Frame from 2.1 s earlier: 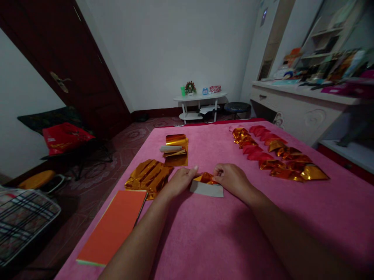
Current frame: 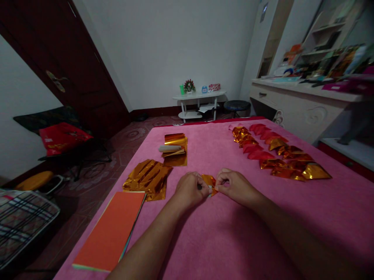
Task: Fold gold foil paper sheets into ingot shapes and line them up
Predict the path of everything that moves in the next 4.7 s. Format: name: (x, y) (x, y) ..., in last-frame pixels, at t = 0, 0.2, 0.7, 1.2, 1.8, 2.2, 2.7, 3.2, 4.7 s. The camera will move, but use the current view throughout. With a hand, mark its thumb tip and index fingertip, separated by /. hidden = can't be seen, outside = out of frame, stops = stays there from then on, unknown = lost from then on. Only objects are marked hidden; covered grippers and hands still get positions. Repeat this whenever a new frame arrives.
left hand: (208, 189)/(206, 194) (210, 190)/(208, 191) (215, 192)/(215, 182) (214, 193)/(214, 183) (212, 194)/(215, 183) (210, 192)/(215, 182) (215, 193)/(214, 182) (214, 188)/(214, 182) (214, 189)/(215, 183)

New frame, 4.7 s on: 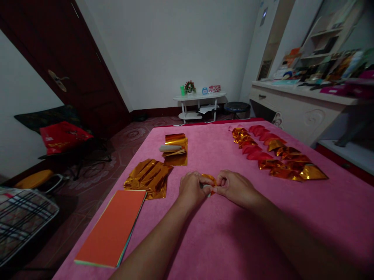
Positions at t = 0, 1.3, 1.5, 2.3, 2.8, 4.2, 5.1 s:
gold foil paper sheet: (210, 184) (202, 185) (202, 182) (214, 183) (213, 181) (217, 180) (218, 187)
left hand: (214, 188)/(215, 182) (193, 176)/(201, 176) (191, 178)/(201, 180) (203, 189)/(213, 189) (206, 190)/(213, 188) (212, 186)/(211, 185) (210, 184)/(206, 181)
right hand: (214, 188)/(219, 186) (216, 193)/(210, 190) (217, 190)/(209, 190) (226, 183)/(213, 179) (216, 192)/(211, 188) (222, 171)/(218, 167) (228, 185)/(232, 181)

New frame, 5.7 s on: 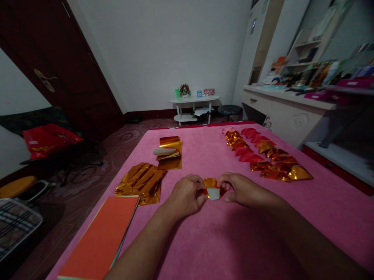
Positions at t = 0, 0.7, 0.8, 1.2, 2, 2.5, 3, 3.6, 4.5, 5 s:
gold foil paper sheet: (213, 188) (213, 189) (212, 189) (213, 188) (212, 183) (211, 183) (206, 178) (204, 177) (205, 180) (207, 177)
left hand: (205, 197)/(208, 193) (205, 198)/(209, 194) (205, 198)/(209, 194) (205, 192)/(209, 192) (203, 182)/(202, 186) (203, 183)/(201, 180) (201, 180)/(198, 180) (197, 179)/(198, 183) (200, 174)/(198, 185) (194, 170)/(197, 172)
right hand: (228, 199)/(220, 189) (225, 191)/(221, 192) (226, 191)/(221, 192) (226, 195)/(222, 194) (221, 182)/(221, 186) (219, 184)/(220, 182) (211, 178)/(214, 180) (213, 174)/(214, 178) (211, 174)/(210, 180) (216, 171)/(216, 171)

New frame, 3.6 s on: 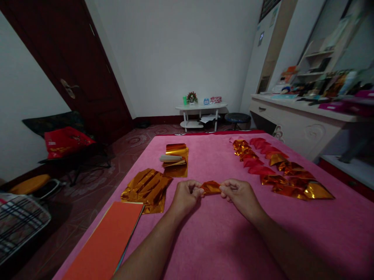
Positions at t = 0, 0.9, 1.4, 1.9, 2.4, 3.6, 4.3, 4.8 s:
left hand: (203, 190)/(204, 194) (206, 185)/(204, 197) (200, 181)/(203, 183) (210, 191)/(213, 185) (205, 188)/(209, 186) (206, 186)/(202, 195) (205, 184)/(204, 193) (206, 184)/(206, 193)
right hand: (220, 186)/(221, 191) (218, 186)/(216, 192) (223, 183)/(224, 182) (222, 183)/(223, 183) (218, 185)/(220, 187) (217, 185)/(219, 194) (220, 184)/(219, 195) (220, 184)/(220, 198)

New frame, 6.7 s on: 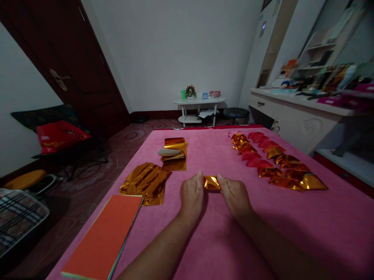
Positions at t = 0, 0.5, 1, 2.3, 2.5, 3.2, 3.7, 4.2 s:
gold foil paper sheet: (211, 184) (214, 182) (216, 178) (319, 189) (308, 182) (306, 177) (328, 195) (321, 187)
left hand: (200, 172)/(205, 188) (202, 174)/(205, 187) (206, 175)/(207, 188) (211, 180)/(208, 194) stops
right hand: (219, 176)/(219, 193) (224, 174)/(222, 190) (225, 175)/(220, 177) (332, 193)/(320, 174) (319, 192)/(304, 177) (323, 174)/(308, 167) (348, 197)/(343, 193) (346, 189)/(340, 180)

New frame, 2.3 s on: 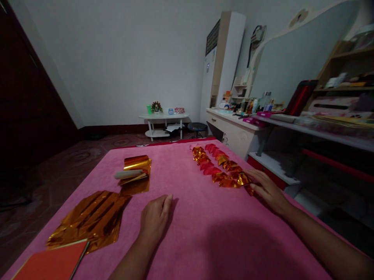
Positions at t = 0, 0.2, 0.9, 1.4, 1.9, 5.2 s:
gold foil paper sheet: (247, 184) (241, 180) (239, 176) (253, 186) (249, 181) (244, 184)
left hand: (171, 196)/(170, 211) (172, 195)/(170, 211) (173, 196)/(168, 212) (174, 197)/(169, 213) (174, 197)/(169, 212) (162, 202)/(171, 199)
right hand: (251, 185)/(245, 173) (246, 186)/(237, 177) (245, 172)/(238, 169) (261, 186)/(259, 183) (258, 180)/(256, 175) unknown

